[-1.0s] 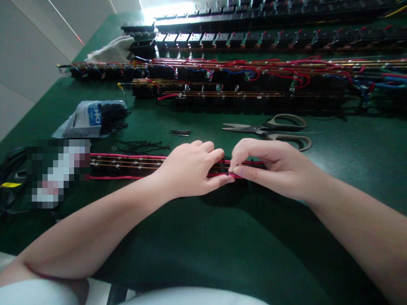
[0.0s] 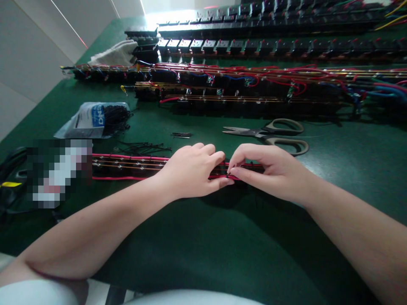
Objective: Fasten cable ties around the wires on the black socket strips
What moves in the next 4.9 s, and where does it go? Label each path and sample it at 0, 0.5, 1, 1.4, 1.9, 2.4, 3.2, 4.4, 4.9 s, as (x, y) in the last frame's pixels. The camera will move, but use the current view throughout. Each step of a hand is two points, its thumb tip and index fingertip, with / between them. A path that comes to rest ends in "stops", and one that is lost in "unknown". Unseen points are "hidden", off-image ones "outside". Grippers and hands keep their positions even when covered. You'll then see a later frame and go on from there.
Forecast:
left hand: (231, 178)/(218, 164) (230, 177)/(219, 162) (233, 177)/(218, 163) (233, 178)/(218, 164) (229, 177)/(215, 163) (229, 179)/(222, 180) (224, 187)/(228, 183) (225, 187)/(228, 189) (228, 194)/(227, 193)
right hand: (230, 170)/(231, 175) (226, 169)/(227, 172) (235, 169)/(228, 169) (235, 176)/(228, 163) stops

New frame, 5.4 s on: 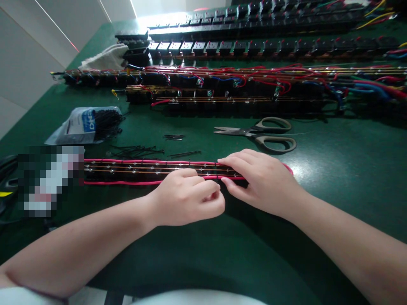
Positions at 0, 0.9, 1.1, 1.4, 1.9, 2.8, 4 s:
black socket strip with red wire loop: (186, 173) (185, 173) (186, 173) (186, 173) (186, 173) (177, 172) (180, 173)
grey-handled scissors: (253, 133) (253, 133) (253, 133) (253, 133) (253, 133) (260, 132) (334, 188)
left hand: (213, 192)/(216, 196) (215, 192)/(214, 194) (217, 196)/(215, 198) (218, 192)/(217, 195) (219, 190)/(217, 192) (217, 192)/(209, 195) (226, 207)/(243, 200)
right hand: (225, 176)/(219, 166) (224, 175)/(219, 164) (224, 176)/(220, 164) (223, 176)/(220, 164) (227, 176)/(220, 164) (276, 138)/(270, 129) (331, 199)/(332, 189)

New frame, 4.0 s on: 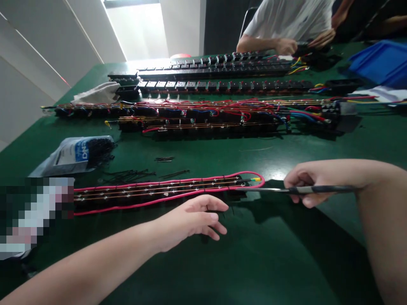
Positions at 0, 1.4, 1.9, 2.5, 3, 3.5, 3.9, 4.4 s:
grey-handled scissors: (291, 190) (280, 192) (281, 191) (275, 189) (274, 196) (260, 198) stops
bunch of black cable tie tails: (219, 212) (216, 218) (216, 218) (217, 243) (208, 237) (208, 241) stops
left hand: (213, 218)/(227, 209) (219, 222)/(237, 207) (219, 222)/(237, 206) (220, 235)/(228, 241) (218, 240)/(218, 239) (215, 246)/(218, 238) stops
right hand: (292, 200)/(292, 191) (282, 207)/(285, 200) (283, 206)/(289, 198) (273, 205)/(278, 200) (279, 213)/(273, 209) (265, 209)/(263, 212) (265, 210)/(272, 214) (260, 208)/(267, 212)

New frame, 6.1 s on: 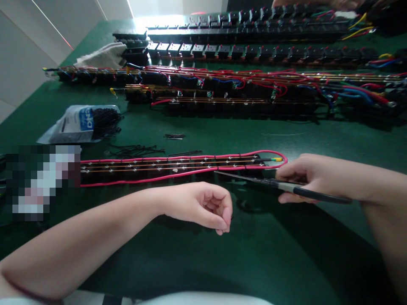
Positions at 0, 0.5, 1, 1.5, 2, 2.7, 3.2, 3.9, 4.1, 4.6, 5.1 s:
grey-handled scissors: (283, 186) (286, 186) (302, 135) (291, 133) stops
bunch of black cable tie tails: (223, 225) (223, 223) (192, 151) (172, 135) (177, 137) stops
left hand: (229, 233)/(225, 223) (230, 233)/(226, 224) (196, 166)/(201, 172) (169, 137)/(171, 137) (165, 138)/(174, 140) (165, 141)/(169, 139) (164, 142)/(167, 141) (173, 142)/(169, 140) (172, 142)/(171, 143) (171, 139)/(174, 127) (170, 138)/(177, 133)
right hand: (275, 200)/(291, 196) (277, 201)/(299, 198) (288, 148)/(294, 143) (281, 143)/(285, 140) stops

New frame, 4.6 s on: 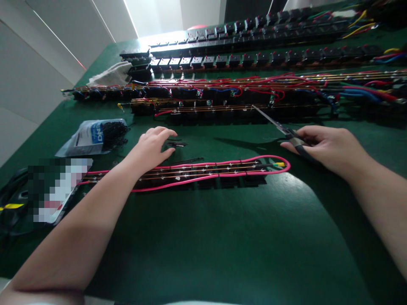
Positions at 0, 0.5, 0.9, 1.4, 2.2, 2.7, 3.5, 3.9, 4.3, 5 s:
black socket strip with red wire loop: (182, 174) (182, 174) (182, 174) (182, 174) (182, 174) (182, 174) (182, 174) (182, 174) (189, 183) (189, 182)
grey-handled scissors: (291, 136) (291, 135) (291, 136) (290, 135) (290, 135) (290, 135) (281, 137) (281, 136) (281, 136) (283, 131)
black cable tie: hidden hidden hidden hidden hidden hidden hidden (191, 159) (191, 160) (190, 148)
left hand: (173, 148)/(176, 136) (173, 147)/(179, 142) (173, 149)/(176, 150) (174, 150)/(177, 144) (174, 149)/(178, 148) (169, 146)/(176, 151) (170, 144)/(175, 149) (183, 157)/(181, 159) (186, 164)/(184, 161) (180, 150)/(180, 153)
right hand: (280, 148)/(285, 142) (280, 148)/(285, 142) (280, 148)/(285, 143) (278, 147)/(285, 143) (279, 148)/(284, 142) (278, 147)/(285, 142) (287, 148)/(284, 141) (286, 144)/(283, 135) (286, 145)/(282, 135) (289, 141)/(285, 132)

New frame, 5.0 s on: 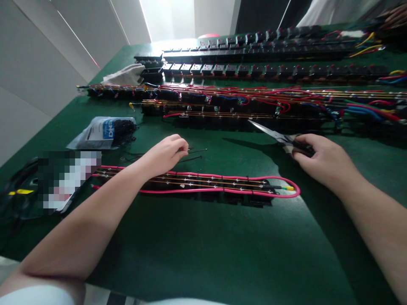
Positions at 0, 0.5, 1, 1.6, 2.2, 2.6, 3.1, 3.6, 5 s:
black socket strip with red wire loop: (193, 185) (193, 185) (193, 185) (193, 185) (192, 183) (196, 182) (209, 179) stops
black cable tie: (196, 151) (195, 149) (201, 149) (219, 166) (219, 168) (221, 167) (224, 165) (218, 169) (215, 175)
left hand: (186, 151)/(185, 155) (186, 152)/(187, 153) (194, 152)/(191, 155) (206, 170)/(205, 172) (190, 197)/(200, 175) (194, 187)/(197, 175) (211, 182)/(210, 172) (216, 196)/(209, 170) (219, 189)/(208, 171)
right hand: (292, 152)/(288, 142) (301, 149)/(296, 143) (244, 136)/(241, 144) (222, 153)/(224, 166) (223, 156)/(221, 166) (225, 155)/(225, 163) (227, 154)/(226, 161) (218, 164)/(221, 169) (217, 174)/(216, 176)

